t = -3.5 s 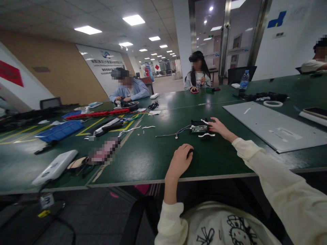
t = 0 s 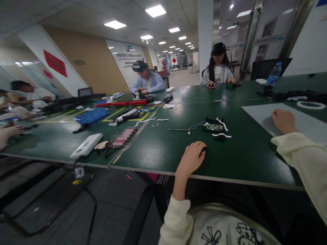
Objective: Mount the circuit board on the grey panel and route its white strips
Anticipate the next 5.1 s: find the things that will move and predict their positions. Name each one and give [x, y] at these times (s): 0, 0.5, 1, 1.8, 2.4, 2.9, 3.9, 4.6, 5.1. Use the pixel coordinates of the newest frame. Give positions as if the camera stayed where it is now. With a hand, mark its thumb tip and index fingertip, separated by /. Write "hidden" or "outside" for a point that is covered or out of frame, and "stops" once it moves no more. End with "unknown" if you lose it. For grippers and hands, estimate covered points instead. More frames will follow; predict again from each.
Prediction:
grey panel: [299, 126] [299, 126] [299, 126] [301, 131] [302, 133] [293, 131] [237, 138] [225, 138] [228, 137]
long white strip: [252, 107] [229, 100] [203, 130] [192, 131] [194, 131] [194, 130] [192, 129] [194, 130] [184, 141]
left hand: [204, 152]/[209, 148] [217, 150]/[221, 147] unknown

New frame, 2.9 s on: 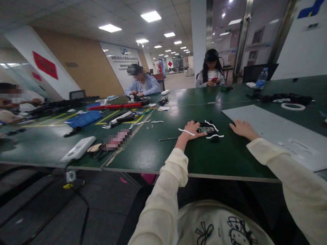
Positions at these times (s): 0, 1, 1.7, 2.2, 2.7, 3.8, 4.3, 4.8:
circuit board in black bracket with cables: [206, 130] [205, 123] [208, 131] stops
grey panel: [276, 131] [222, 137] [216, 138] [217, 137] [212, 137] [211, 139] stops
long white strip: [186, 131] [183, 130] [186, 132] [175, 143] [171, 154] [175, 141] [174, 145] [176, 144]
left hand: [206, 134]/[200, 127] [198, 121]/[197, 122] [205, 129]/[200, 128] [192, 139]/[186, 138] [185, 144]/[180, 144] [183, 136]/[184, 136] [185, 139]/[186, 134] [186, 140]/[186, 135]
right hand: [230, 124]/[234, 122] [200, 162]/[189, 148] [234, 125]/[236, 118] unknown

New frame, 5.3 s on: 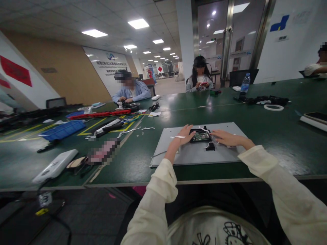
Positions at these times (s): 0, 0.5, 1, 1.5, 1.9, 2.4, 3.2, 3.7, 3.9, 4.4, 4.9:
long white strip: [178, 137] [180, 140] [179, 140] [179, 140] [180, 140] [180, 141] [180, 141] [185, 139] [192, 133] stops
wavy white strip: [213, 140] [213, 140] [214, 139] [213, 140] [210, 140] [213, 119] [216, 120] [215, 118] [215, 118] [213, 118] [215, 122]
left hand: [195, 132]/[193, 126] [195, 135]/[195, 131] [195, 135]/[194, 131] [195, 135]/[194, 131] [195, 136]/[194, 131] [196, 136]/[194, 131] [196, 136]/[196, 131] [198, 133]/[200, 127] [202, 131]/[205, 127] unknown
right hand: [215, 140]/[210, 134] [216, 132]/[213, 131] [212, 135]/[216, 141] [213, 138]/[213, 138] [211, 135]/[211, 135] [219, 123]/[217, 122] [212, 135]/[210, 125] [212, 136]/[208, 126] [213, 136]/[209, 125] [214, 136]/[208, 126] [215, 135]/[210, 126]

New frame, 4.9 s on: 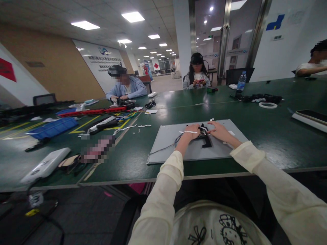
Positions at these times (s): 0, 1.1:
wavy white strip: [212, 120] [205, 126]
left hand: [198, 130]/[200, 128] [200, 120]/[205, 124]
right hand: [212, 132]/[207, 124] [209, 125]/[208, 123]

